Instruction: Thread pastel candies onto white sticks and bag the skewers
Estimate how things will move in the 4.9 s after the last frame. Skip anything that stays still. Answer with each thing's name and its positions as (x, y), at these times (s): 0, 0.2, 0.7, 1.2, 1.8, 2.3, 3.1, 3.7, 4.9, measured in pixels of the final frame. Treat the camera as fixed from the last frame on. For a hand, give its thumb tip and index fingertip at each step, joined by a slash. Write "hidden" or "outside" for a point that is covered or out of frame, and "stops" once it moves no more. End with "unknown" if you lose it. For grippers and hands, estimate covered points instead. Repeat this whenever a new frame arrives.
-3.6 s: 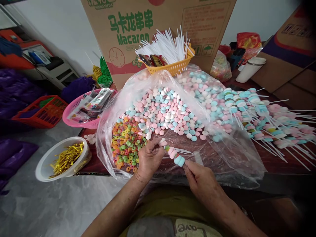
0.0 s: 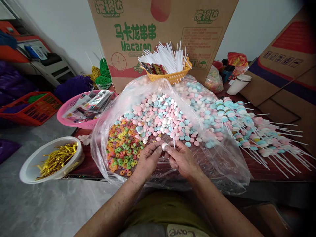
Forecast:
white skewer stick: (174, 143) (171, 142) (167, 154) (167, 156) (170, 151) (161, 157) (165, 153) (169, 152) (177, 146)
white and pink candy: (165, 146) (161, 145) (157, 144) (158, 147) (173, 155) (164, 159) (168, 155) (169, 152) (177, 146)
yellow cereal ring: hidden hidden hidden hidden (155, 142) (155, 142) (160, 146) (164, 149) (171, 139)
left hand: (164, 147)/(165, 143) (164, 149)/(163, 145) (160, 147)/(157, 142) (160, 150)/(160, 145) (154, 148)/(156, 142) (155, 149)/(153, 149) (159, 141)/(157, 142) (163, 151)/(166, 151) (168, 145)/(165, 142)
right hand: (164, 145)/(167, 148) (168, 146)/(168, 149) (176, 165)/(169, 157) (175, 168)/(169, 160) (175, 160)/(177, 168) (170, 164)/(171, 172) (173, 161)/(172, 168) (173, 159)/(173, 166) (178, 152)/(181, 163)

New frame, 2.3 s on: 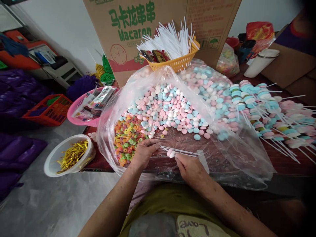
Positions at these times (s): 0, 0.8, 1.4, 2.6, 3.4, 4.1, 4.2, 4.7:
white skewer stick: (168, 151) (173, 146) (176, 146) (184, 140) (177, 151) (173, 145) (172, 144) (170, 150)
white and pink candy: (171, 153) (176, 148) (176, 146) (184, 140) (178, 151) (173, 145) (173, 145) (173, 154)
yellow cereal ring: (162, 136) (167, 140) (171, 143) (178, 133) (174, 145) (170, 141) (170, 141) (168, 145)
pink round candy: hidden hidden hidden (169, 136) (170, 140) (169, 138) (167, 137) (165, 142)
left hand: (161, 144)/(159, 143) (166, 135)/(163, 136) (170, 145)/(173, 145) (174, 139)/(171, 136) (171, 144)/(173, 141) (169, 146)/(170, 137) (166, 140)/(162, 130) (171, 141)/(171, 148)
right hand: (178, 158)/(179, 166) (181, 155)/(180, 162) (181, 153)/(181, 160) (186, 146)/(189, 158) (188, 160)/(182, 162) (176, 152)/(179, 161) (177, 151)/(180, 162) (174, 160)/(173, 168)

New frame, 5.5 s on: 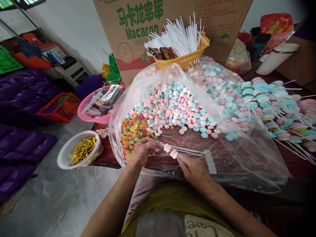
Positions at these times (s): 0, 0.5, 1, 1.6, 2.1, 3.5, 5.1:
white skewer stick: (171, 151) (170, 153) (171, 152) (173, 152) (178, 153) (172, 153) (184, 128)
white and pink candy: (174, 154) (173, 155) (174, 155) (175, 154) (180, 155) (174, 156) (186, 131)
pink round candy: (167, 148) (166, 150) (166, 149) (168, 149) (174, 150) (168, 148) (183, 122)
green cereal ring: hidden hidden hidden (160, 140) hidden (164, 144) (182, 116)
left hand: (157, 142)/(155, 144) (159, 145)/(157, 145) (155, 138)/(159, 142) (161, 144)/(159, 143) (168, 153)/(169, 149) unknown
right hand: (179, 159)/(183, 167) (181, 163)/(179, 167) (182, 161)/(181, 166) (184, 162)/(183, 168) (186, 163)/(186, 169) (180, 164)/(183, 174) (179, 134)/(180, 139)

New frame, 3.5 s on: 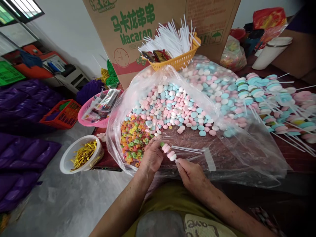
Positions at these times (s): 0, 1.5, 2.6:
white skewer stick: (169, 153) (181, 127) (182, 152)
white and pink candy: (172, 156) (182, 130) (185, 156)
pink round candy: (166, 148) (178, 122) (179, 149)
green cereal ring: (162, 144) (177, 116) (174, 143)
right hand: (178, 164)/(181, 174) (176, 133)/(177, 138) (190, 164)/(189, 171)

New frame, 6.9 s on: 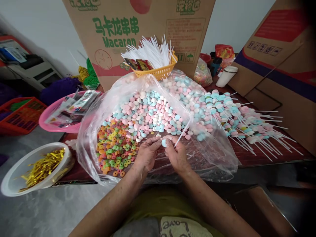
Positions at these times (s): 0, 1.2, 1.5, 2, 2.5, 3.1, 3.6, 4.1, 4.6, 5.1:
white skewer stick: hidden (164, 140) (157, 144) (157, 150) (159, 154) (175, 143) (185, 145) (184, 144) (185, 147) (186, 148)
blue and pink candy: (164, 143) (147, 143) (145, 142) (146, 142) (152, 146) (178, 146) (183, 141) (182, 141) (182, 143) (184, 144)
left hand: (163, 141)/(161, 139) (149, 146)/(148, 141) (149, 145)/(146, 140) (149, 147)/(147, 141) (152, 150)/(152, 145) (148, 154)/(141, 138) (153, 183)/(151, 171) (145, 180)/(144, 165) (146, 181)/(143, 165) (137, 174)/(137, 167)

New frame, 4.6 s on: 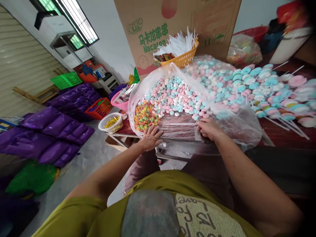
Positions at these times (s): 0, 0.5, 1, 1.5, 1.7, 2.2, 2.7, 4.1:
white skewer stick: (197, 120) (196, 117) (197, 118) (157, 118) (157, 113) (159, 109) (159, 118) (160, 121)
blue and pink candy: (196, 117) (195, 114) (196, 116) (155, 116) (156, 111) (158, 106) (161, 120) (162, 123)
left hand: (161, 141)/(162, 132) (155, 131)/(156, 130) (155, 120)/(157, 122) (147, 117)/(148, 118) (147, 115)/(148, 118) (154, 114)/(157, 113) (153, 115)/(154, 116) (159, 116)/(163, 123)
right hand: (196, 123)/(198, 125) (194, 118)/(197, 127) (194, 121)/(196, 127) (156, 120)/(157, 122) (155, 116)/(158, 120) (156, 112)/(160, 118) (163, 122)/(164, 128) (163, 127)/(165, 132)

